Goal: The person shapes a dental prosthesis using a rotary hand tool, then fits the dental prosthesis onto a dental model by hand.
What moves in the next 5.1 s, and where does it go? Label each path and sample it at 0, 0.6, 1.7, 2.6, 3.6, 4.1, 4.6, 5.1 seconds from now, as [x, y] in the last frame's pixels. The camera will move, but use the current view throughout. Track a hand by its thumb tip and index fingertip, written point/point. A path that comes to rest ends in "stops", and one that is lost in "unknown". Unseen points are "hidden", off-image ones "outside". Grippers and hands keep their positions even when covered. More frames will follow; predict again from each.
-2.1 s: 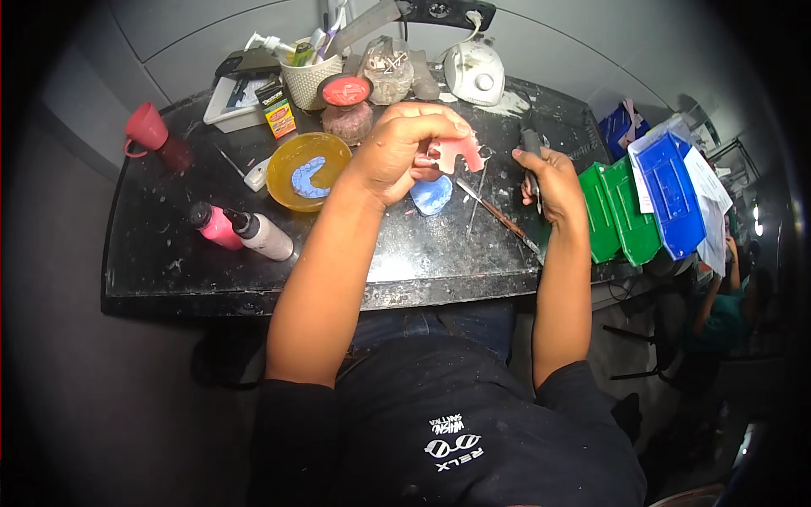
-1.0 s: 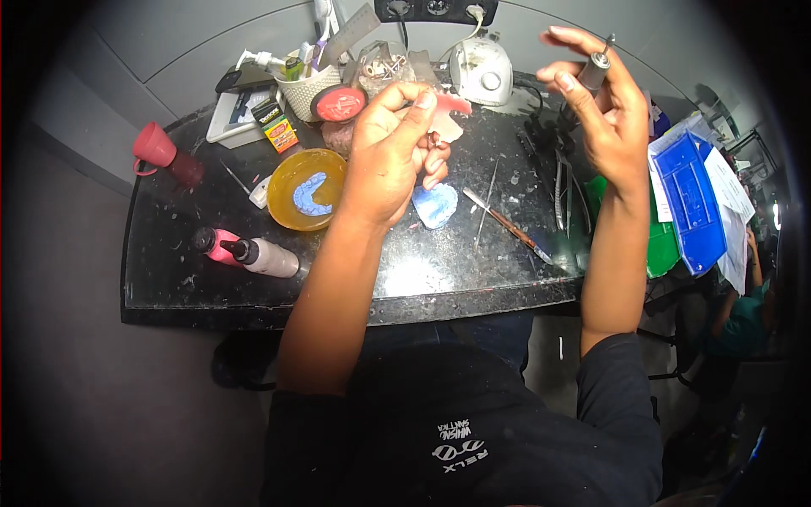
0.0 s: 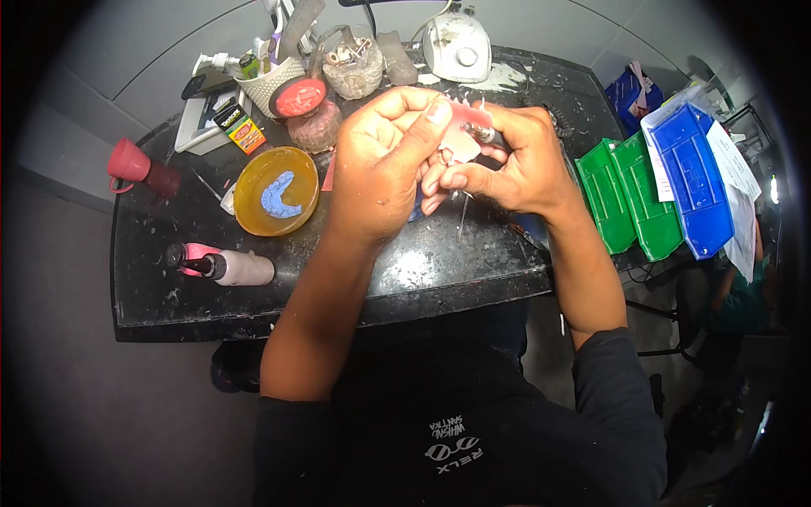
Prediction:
pink dental prosthesis: [459, 128] [456, 129] [455, 124] [451, 118] [449, 117] [446, 116] [450, 124] [447, 122]
left hand: [435, 100]/[461, 108] [434, 98]/[456, 104] [433, 94]/[456, 104] [429, 90]/[457, 98] [428, 91]/[455, 98] [424, 88]/[454, 95] [431, 98]/[455, 109] [431, 98]/[454, 105]
right hand: [437, 178]/[486, 149] [436, 170]/[490, 156] [440, 159]/[484, 157] [443, 155]/[479, 155] [441, 154]/[465, 147] [442, 153]/[462, 146] [438, 162]/[470, 150] [438, 160]/[461, 143]

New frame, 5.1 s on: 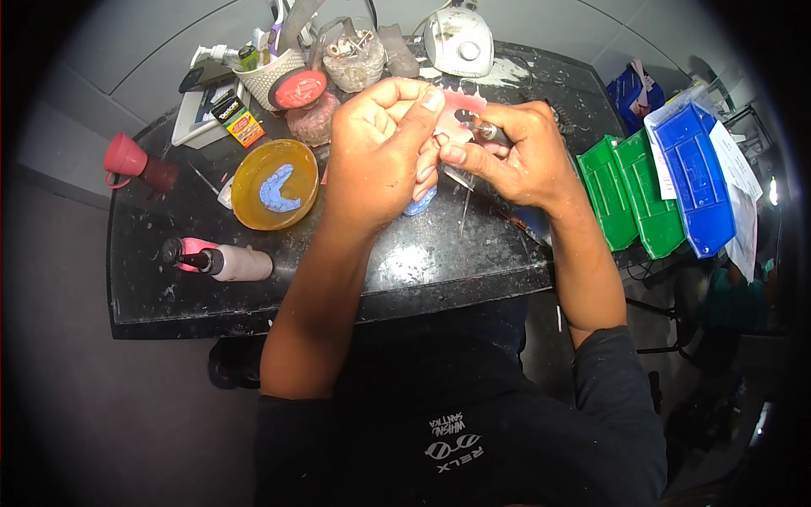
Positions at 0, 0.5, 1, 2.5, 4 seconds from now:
left hand: [435, 90]/[458, 98] [431, 89]/[457, 99] [441, 99]/[468, 112] [437, 93]/[464, 106] [437, 88]/[459, 100]

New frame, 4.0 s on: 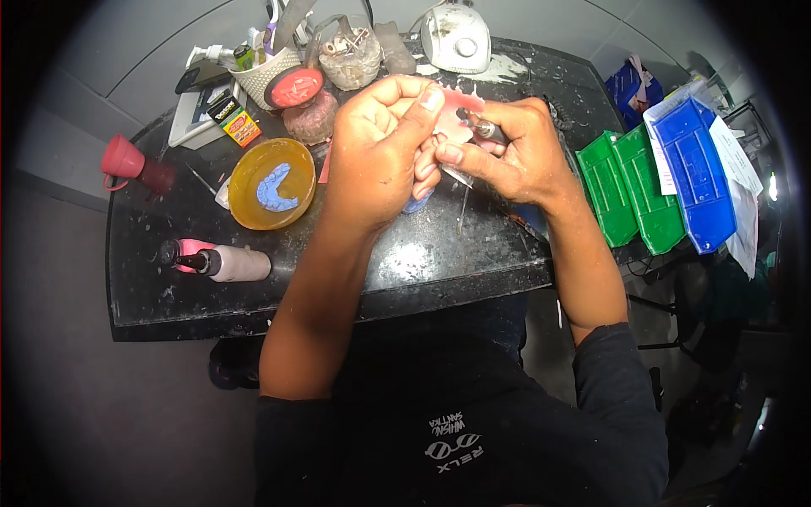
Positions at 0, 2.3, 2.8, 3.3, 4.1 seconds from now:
left hand: [434, 84]/[457, 96] [428, 82]/[445, 90] [426, 81]/[435, 83] [431, 81]/[442, 87] [431, 79]/[448, 87]
right hand: [436, 151]/[464, 141] [435, 149]/[462, 133] [446, 140]/[462, 134] [443, 146]/[492, 146] [439, 145]/[467, 129]

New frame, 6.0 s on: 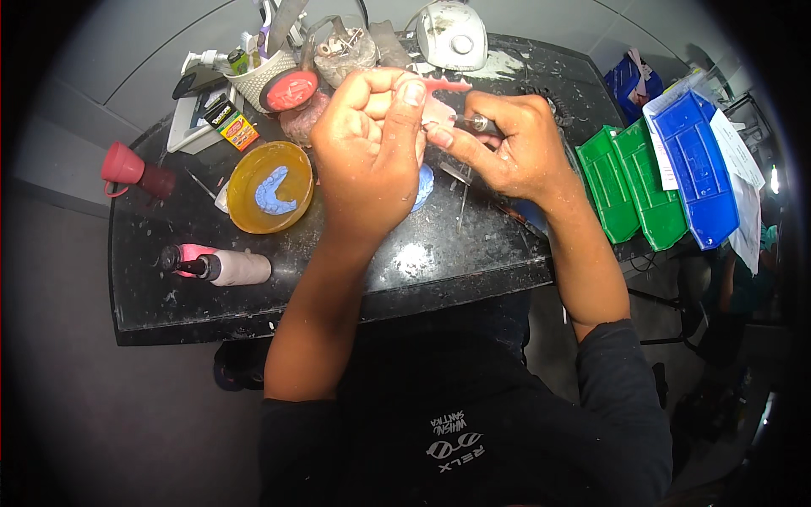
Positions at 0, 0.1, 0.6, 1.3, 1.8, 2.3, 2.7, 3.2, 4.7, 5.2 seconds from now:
pink dental prosthesis: [435, 101] [437, 110] [413, 119] [402, 173] [419, 140] [412, 109] [440, 122] [440, 119] [442, 117] hidden
rotary hand tool: [483, 124] [483, 126] [514, 139] [520, 135] [501, 138] [509, 125] [481, 129] stops
left hand: [414, 81]/[422, 79] [417, 79]/[428, 82] [402, 92]/[420, 105] [408, 136]/[428, 156] [408, 108]/[418, 123] [393, 78]/[424, 102] [417, 83]/[447, 106] [416, 82]/[449, 103] [422, 81]/[450, 101] unknown
right hand: [434, 140]/[464, 125] [432, 148]/[466, 130] [458, 180]/[501, 142] [468, 150]/[508, 141] [466, 156]/[454, 122] [445, 158]/[477, 121] [422, 175]/[462, 133] [423, 166]/[455, 124] [424, 164]/[454, 130] [424, 159]/[454, 134]

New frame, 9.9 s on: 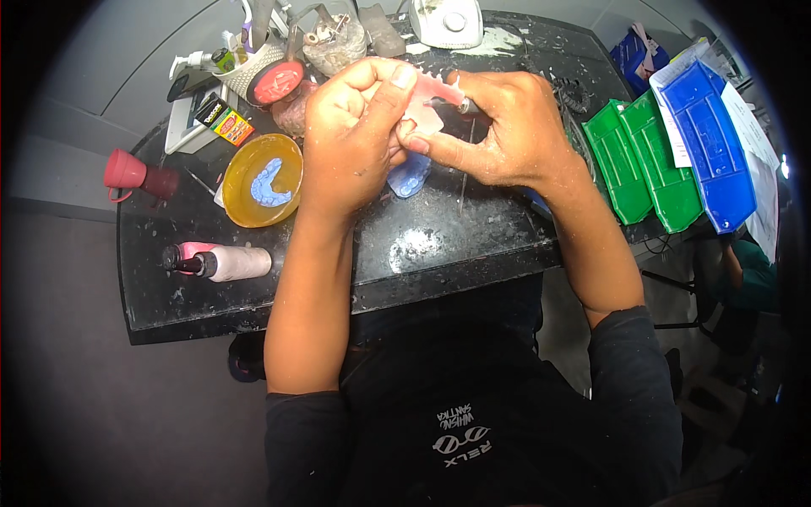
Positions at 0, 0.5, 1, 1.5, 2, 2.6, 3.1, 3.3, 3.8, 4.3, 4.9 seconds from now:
pink dental prosthesis: [426, 100] [409, 92] [416, 97] [440, 100] [445, 104] [444, 102] [445, 100] [443, 101] [443, 100] [443, 101] [449, 104]
rotary hand tool: [469, 106] [487, 107] [473, 108] [481, 106] stops
left hand: [404, 62]/[433, 79] [376, 54]/[403, 65] [387, 59]/[417, 76] [409, 70]/[423, 69] [420, 75]/[426, 72] [419, 73]/[426, 71] [421, 75]/[427, 73] [421, 74]/[427, 74] [422, 74]/[428, 76] [422, 74]/[432, 79] [425, 78]/[439, 82]
right hand: [413, 146]/[452, 108] [422, 144]/[455, 107] [412, 157]/[464, 116] [414, 149]/[479, 130] [417, 154]/[476, 133] [420, 148]/[481, 134] stops

